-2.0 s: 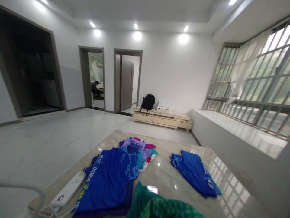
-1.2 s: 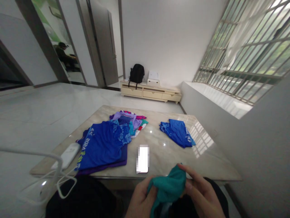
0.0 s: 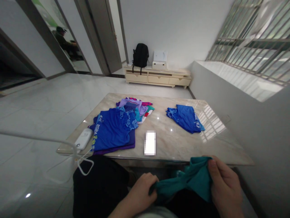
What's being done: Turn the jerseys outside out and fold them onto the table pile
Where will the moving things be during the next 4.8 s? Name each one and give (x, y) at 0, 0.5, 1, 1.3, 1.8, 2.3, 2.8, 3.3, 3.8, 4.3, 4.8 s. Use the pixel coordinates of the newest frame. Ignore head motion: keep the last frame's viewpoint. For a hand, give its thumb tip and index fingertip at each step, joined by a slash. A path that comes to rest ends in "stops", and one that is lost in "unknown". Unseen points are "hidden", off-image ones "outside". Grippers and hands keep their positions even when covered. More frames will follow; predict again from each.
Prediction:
teal green patterned jersey: (187, 181) (213, 180) (189, 170) (168, 181) (166, 176) (177, 178) (189, 179) (197, 181) (184, 193) (164, 184) (165, 189)
left hand: (152, 193)/(158, 190) (138, 181)/(144, 179) (126, 186)/(139, 173) (158, 191)/(167, 183) (160, 185)/(159, 178) (145, 194)/(149, 193) (140, 190)/(145, 188) (131, 179)/(133, 177) (128, 164)/(133, 164) (164, 171)/(170, 168) (162, 172)/(165, 157)

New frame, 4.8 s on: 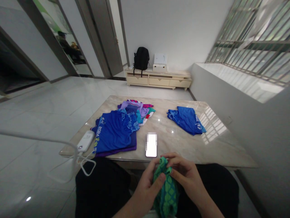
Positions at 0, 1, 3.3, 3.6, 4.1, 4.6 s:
teal green patterned jersey: (167, 190) (164, 184) (183, 120) (230, 3) (205, 107) (195, 143)
left hand: (164, 173)/(166, 159) (164, 173)/(171, 162) (186, 34)/(188, 34) outside (191, 114)/(197, 117) (194, 173)/(196, 174)
right hand: (169, 171)/(168, 169) (173, 164)/(171, 158) (270, 31)/(267, 40) outside (244, 118)/(240, 118) (246, 172)/(243, 174)

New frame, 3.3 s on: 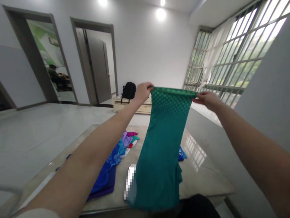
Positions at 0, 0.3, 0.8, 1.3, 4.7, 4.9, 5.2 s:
teal green patterned jersey: (162, 148) (177, 74) (177, 133) (176, 171) (167, 151) stops
royal blue 2024 run jersey: (106, 171) (106, 171) (106, 171) (106, 171) hidden (143, 202) (157, 206)
left hand: (154, 89)/(155, 89) (160, 46)/(164, 45) (166, 142)/(171, 144) (177, 211)/(179, 212) unknown
right hand: (196, 91)/(196, 95) (217, 48)/(216, 46) (204, 142)/(204, 143) (222, 199)/(223, 203) (143, 181)/(142, 180) (157, 192)/(156, 193) (161, 179)/(161, 181)

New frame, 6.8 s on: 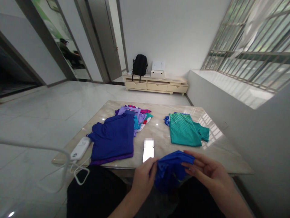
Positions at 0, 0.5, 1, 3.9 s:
royal blue 2024 run jersey: (171, 168) (169, 172) (165, 172) (182, 186)
left hand: (155, 163)/(160, 161) (158, 187)/(157, 160) (149, 160)/(152, 165) (200, 160)/(201, 154)
right hand: (188, 164)/(183, 152) (189, 154)/(188, 157) (191, 155)/(188, 159) (183, 165)/(179, 168)

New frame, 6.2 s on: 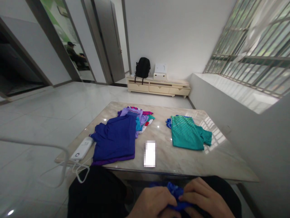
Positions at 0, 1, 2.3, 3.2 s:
royal blue 2024 run jersey: (176, 196) (171, 202) (164, 193) (162, 199)
left hand: (179, 217)/(176, 212) (156, 203)/(160, 201) (165, 194)/(165, 194) (164, 205)/(173, 193)
right hand: (185, 210)/(179, 204) (188, 203)/(178, 198) (168, 194)/(171, 197) (166, 193)/(166, 197)

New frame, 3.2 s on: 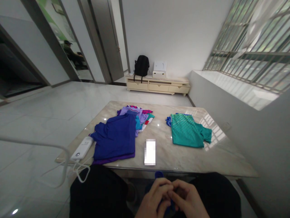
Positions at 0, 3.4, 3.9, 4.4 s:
royal blue 2024 run jersey: (163, 197) (174, 174) (174, 166) (172, 170)
right hand: (167, 191)/(167, 194) (189, 157)/(185, 157) (193, 153)/(187, 158) (194, 154)/(192, 148)

